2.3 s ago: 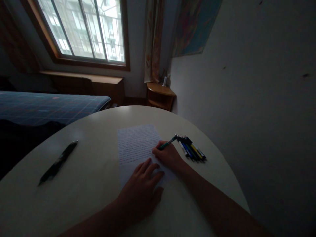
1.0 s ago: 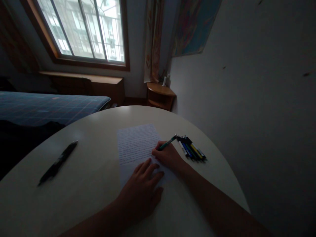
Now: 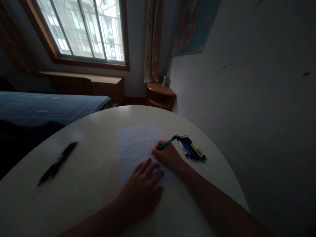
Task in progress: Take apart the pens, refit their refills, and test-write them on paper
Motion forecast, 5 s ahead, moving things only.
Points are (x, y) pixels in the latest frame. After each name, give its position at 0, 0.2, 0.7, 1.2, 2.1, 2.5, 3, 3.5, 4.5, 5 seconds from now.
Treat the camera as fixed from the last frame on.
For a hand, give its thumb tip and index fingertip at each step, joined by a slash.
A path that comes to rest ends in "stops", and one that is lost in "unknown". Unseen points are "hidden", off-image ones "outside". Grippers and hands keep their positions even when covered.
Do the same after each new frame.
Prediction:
teal pen with black grip: (167, 144) (167, 143) (167, 143) (167, 143) (166, 144) (167, 143) (167, 144) (167, 144) (153, 153) (153, 154)
left hand: (158, 187)/(165, 174) (158, 187)/(165, 174) (158, 187)/(165, 174) (158, 188)/(165, 174) (158, 187)/(165, 174) (158, 188)/(165, 175) (158, 187)/(165, 175) (157, 188)/(165, 174) (157, 174)/(161, 165) (159, 176)/(160, 169)
right hand: (154, 151)/(156, 153) (154, 151)/(156, 152) (154, 151)/(156, 153) (155, 151)/(156, 152) (155, 151)/(156, 153) (155, 150)/(156, 152) (154, 150)/(156, 152) (153, 148)/(156, 151) (148, 150)/(147, 138) (148, 151)/(146, 140)

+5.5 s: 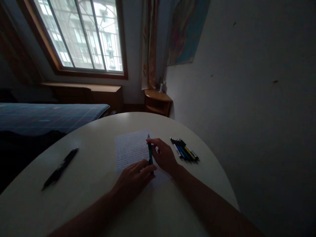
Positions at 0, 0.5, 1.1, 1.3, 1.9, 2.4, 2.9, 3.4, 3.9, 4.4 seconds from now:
teal pen with black grip: (150, 154) (150, 156) (150, 155) (150, 155) (150, 156) (150, 157) (149, 155) (150, 154) (149, 152) (145, 150)
left hand: (153, 175)/(155, 169) (154, 176)/(156, 170) (153, 175)/(155, 169) (153, 175)/(155, 170) (153, 177)/(155, 170) (153, 176)/(155, 170) (153, 174)/(154, 169) (151, 174)/(154, 170) (142, 169)/(150, 164) (136, 159)/(140, 153)

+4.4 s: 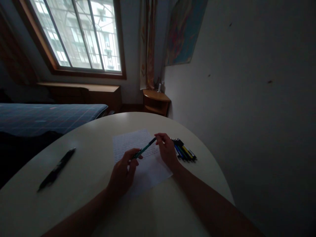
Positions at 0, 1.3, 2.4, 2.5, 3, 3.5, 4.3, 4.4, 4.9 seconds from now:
teal pen with black grip: (143, 149) (136, 150) (150, 147) (162, 143) (170, 146) hidden hidden hidden hidden
left hand: (135, 159)/(139, 152) (126, 148)/(125, 142) (142, 160)/(140, 158) (141, 160)/(141, 158) (140, 162)/(142, 159) (146, 172)/(149, 165) (145, 171)/(149, 166) stops
right hand: (157, 136)/(155, 136) (146, 154)/(147, 152) (157, 135)/(154, 132) (162, 132)/(160, 129) (167, 137)/(169, 132) (168, 140)/(171, 135) (169, 141)/(176, 134) stops

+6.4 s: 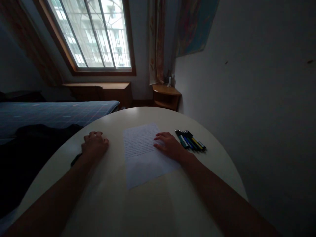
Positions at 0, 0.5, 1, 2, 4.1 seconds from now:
left hand: (106, 138)/(102, 134) (95, 140)/(94, 138) (96, 140)/(94, 140) unknown
right hand: (155, 145)/(154, 140) (155, 146)/(154, 141) (155, 146)/(154, 142) (155, 146)/(154, 142) (150, 137)/(150, 140)

